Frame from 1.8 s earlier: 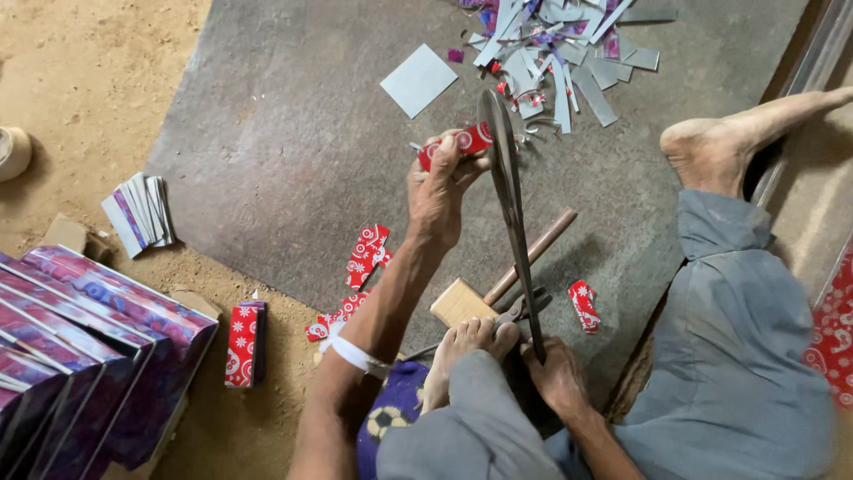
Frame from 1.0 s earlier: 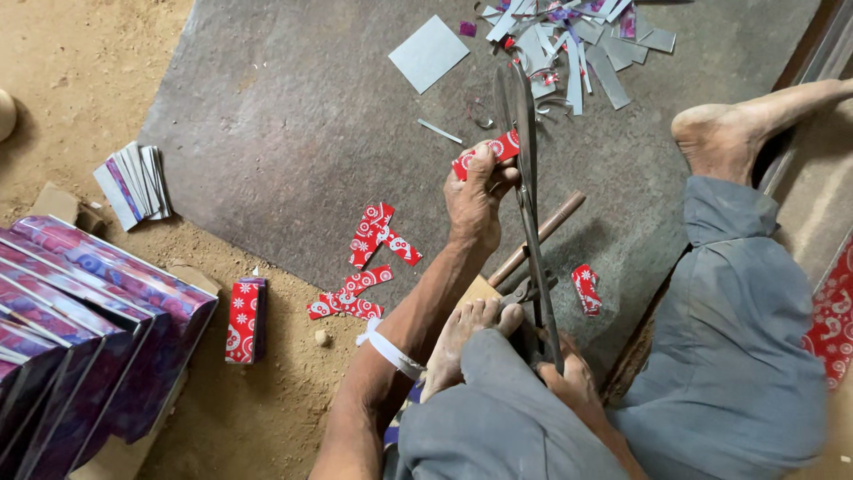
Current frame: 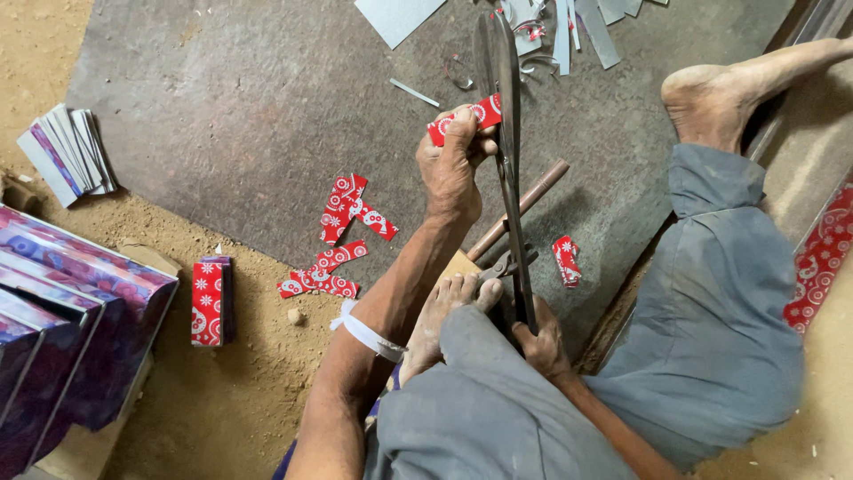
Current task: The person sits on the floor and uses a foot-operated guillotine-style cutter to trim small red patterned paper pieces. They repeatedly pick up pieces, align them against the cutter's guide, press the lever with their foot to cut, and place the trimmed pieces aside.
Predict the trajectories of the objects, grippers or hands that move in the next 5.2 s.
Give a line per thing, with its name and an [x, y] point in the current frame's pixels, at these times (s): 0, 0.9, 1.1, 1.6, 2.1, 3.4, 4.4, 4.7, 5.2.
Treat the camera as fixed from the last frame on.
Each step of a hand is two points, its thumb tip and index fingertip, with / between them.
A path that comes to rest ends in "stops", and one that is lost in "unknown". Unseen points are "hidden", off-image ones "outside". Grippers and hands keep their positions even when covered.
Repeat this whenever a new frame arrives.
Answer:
large metal shears: [513, 193] [506, 193] [506, 192] [502, 192] [502, 193] [499, 188] [498, 181] [501, 185] [505, 188]
red patterned piece: [465, 120] [459, 132] [458, 126] [459, 101] [458, 105] [475, 84] [479, 81] [484, 104] [486, 109]
left hand: [462, 114]/[471, 115] [458, 124]/[470, 128] [454, 120]/[467, 126] [463, 88]/[469, 102] [448, 111]/[454, 115] [468, 101]/[460, 60] [469, 98]/[469, 59] [475, 115]/[472, 77] [477, 119]/[478, 86]
right hand: [519, 324]/[518, 304] [518, 331]/[517, 293] [516, 328]/[515, 291] [514, 325]/[512, 298] [517, 332]/[522, 295] [513, 325]/[512, 287] [508, 304]/[508, 287] [516, 322]/[521, 282] [515, 319]/[514, 286]

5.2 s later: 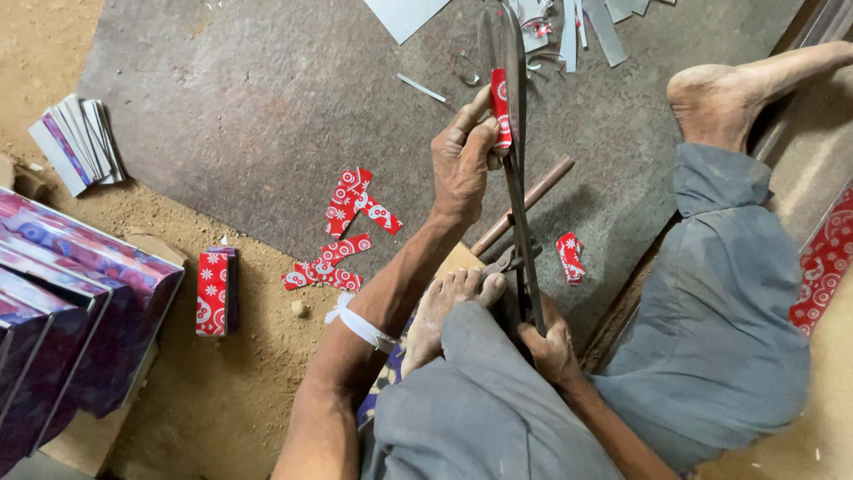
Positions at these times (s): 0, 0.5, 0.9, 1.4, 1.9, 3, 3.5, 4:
large metal shears: [517, 191] [519, 188] [522, 195] [531, 183] [531, 181] [533, 184] [532, 185] [526, 192]
red patterned piece: [500, 109] [500, 106] [504, 119] [511, 112] [511, 113] [514, 114] [515, 113] [511, 136]
left hand: [490, 120]/[493, 87] [494, 86]/[489, 94] [496, 101]/[501, 105] [497, 102]/[507, 104] [494, 90]/[499, 98] [495, 91]/[508, 103] [494, 88]/[509, 98] [494, 115]/[503, 125]
right hand: [524, 325]/[524, 291] [530, 333]/[534, 300] [532, 336]/[536, 306] [537, 330]/[544, 297] [532, 325]/[539, 291] [528, 319]/[536, 285] [522, 312]/[530, 279] [532, 332]/[535, 297]

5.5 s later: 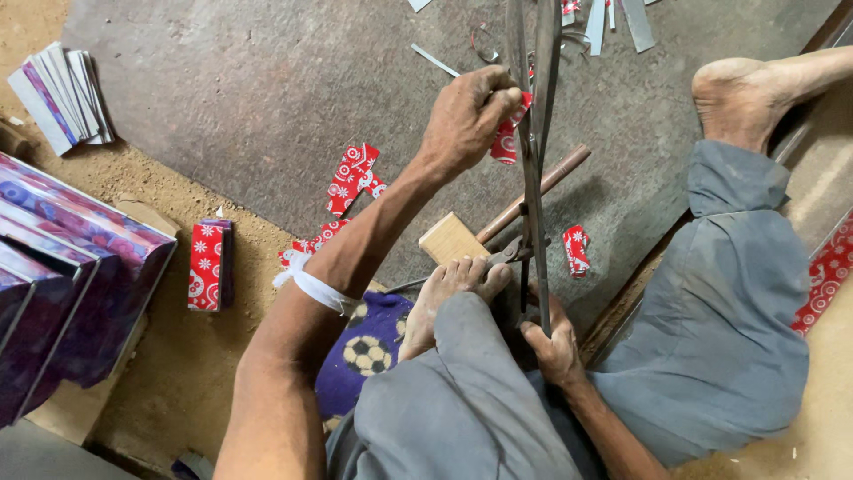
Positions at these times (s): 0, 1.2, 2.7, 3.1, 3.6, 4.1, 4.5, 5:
large metal shears: [532, 173] [530, 168] [525, 161] [525, 154] [522, 147] stops
red patterned piece: [509, 128] [513, 100] [518, 107] [532, 180] [538, 280] [535, 301] [530, 280] [572, 246]
left hand: [513, 92]/[512, 100] [505, 105]/[500, 121] [505, 111]/[510, 110] [521, 179]/[524, 178] [523, 286]/[516, 279] [508, 309]/[500, 309] [510, 293]/[500, 288] [517, 312]/[513, 295]
right hand: [528, 326]/[534, 287] [526, 325]/[528, 290] [515, 318]/[523, 280] [518, 301]/[526, 276] [543, 287]/[526, 287] [555, 299]/[529, 295] [528, 300]/[517, 293] [583, 248]/[588, 237]

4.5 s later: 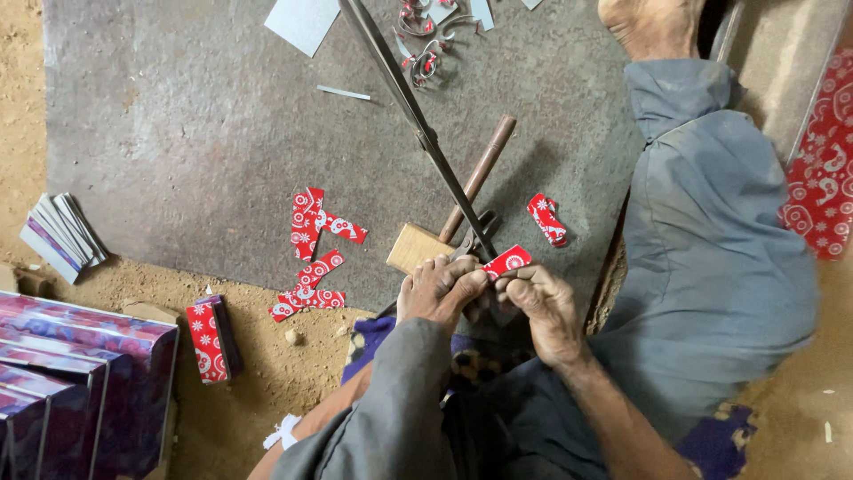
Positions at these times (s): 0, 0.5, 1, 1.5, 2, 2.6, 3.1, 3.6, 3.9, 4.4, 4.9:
red patterned piece: [507, 263] [551, 215] [550, 218] [539, 219] stops
bunch of red patterned strips: [317, 297] [317, 297] [317, 297] [317, 297] [316, 302] [326, 303] [360, 290] [432, 260] [431, 263] [441, 241] [419, 234]
red strip with white flowers: [307, 224] [307, 224] [307, 224] [307, 224] [307, 224] [307, 224] [307, 224] [312, 210] [314, 213] [386, 232] [399, 229]
left hand: [487, 282]/[483, 280] [501, 298]/[498, 282] [485, 296]/[484, 282] [308, 284]/[303, 275] [323, 318]/[318, 293] [325, 308]/[324, 297] [361, 301]/[358, 297] [323, 232]/[293, 215] [313, 227]/[304, 233] [383, 232]/[399, 229] [405, 233]/[406, 227]
right hand: [516, 283]/[505, 279] [564, 214]/[568, 201] [553, 220]/[565, 202] [509, 247]/[513, 236] [467, 286]/[462, 269] [468, 288]/[462, 268] [443, 297]/[435, 265] [469, 258]/[465, 249] [466, 278]/[465, 262] [457, 254]/[455, 246] [432, 250]/[436, 248]

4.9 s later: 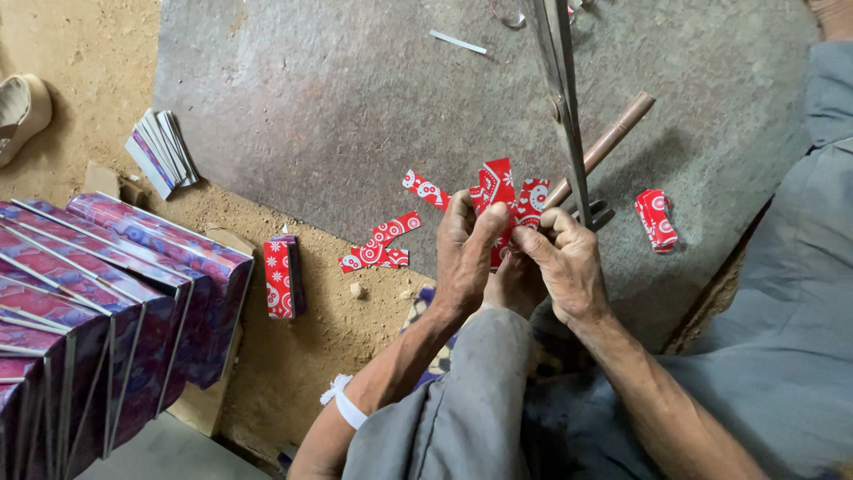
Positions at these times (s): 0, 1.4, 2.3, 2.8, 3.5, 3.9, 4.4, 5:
bunch of red patterned strips: [522, 213] [514, 217] [529, 232] [525, 237] [520, 254] [529, 254] [531, 254] [543, 243]
red strip with white flowers: [496, 203] [485, 224] [415, 137] stops
left hand: [497, 208]/[497, 202] [494, 217]/[487, 203] [504, 244]/[515, 228] [513, 249]/[519, 243] [497, 224]/[466, 174] [521, 237]/[523, 196] [520, 246]/[528, 201] [521, 235]/[524, 207]
right hand: [519, 230]/[521, 229] [519, 233]/[515, 220] [540, 240]/[533, 232] [550, 241]/[538, 233] [522, 291]/[529, 245] [537, 298]/[544, 256] [538, 303]/[542, 271] [557, 263]/[554, 247]

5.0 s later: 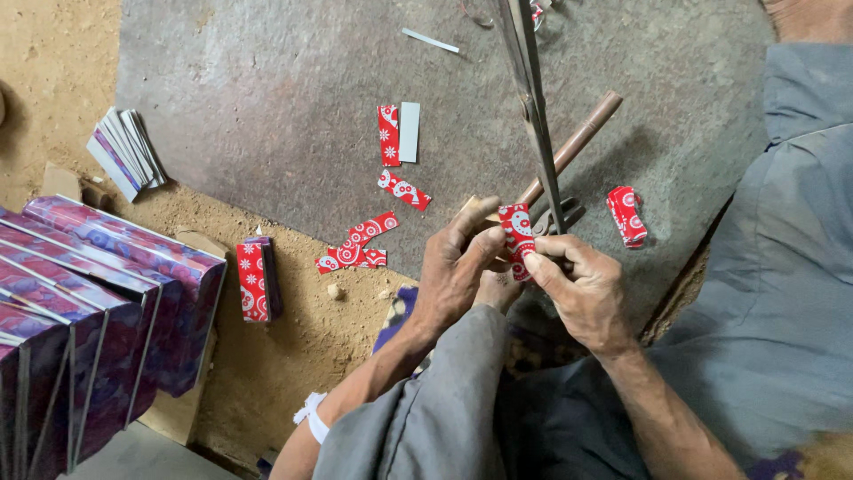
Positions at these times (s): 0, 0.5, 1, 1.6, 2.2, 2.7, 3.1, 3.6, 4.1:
bunch of red patterned strips: [517, 240] [519, 244] [527, 247] [550, 277] [565, 259] [725, 62] [671, 45] [664, 87] [586, 203]
left hand: [496, 233]/[499, 205] [510, 242]/[513, 213] [516, 245]/[523, 216] [542, 271]/[557, 258] [553, 260]/[559, 237] [576, 270]/[582, 243] [546, 291]/[552, 266] [553, 261]/[557, 241] [581, 220]/[580, 222]
right hand: [532, 260]/[529, 244] [531, 267]/[533, 247] [528, 293]/[546, 231] [527, 322]/[577, 222] [584, 282]/[589, 233] [739, 81]/[743, 68] [693, 67]/[690, 50] [676, 82]/[680, 65] [602, 207]/[589, 193]

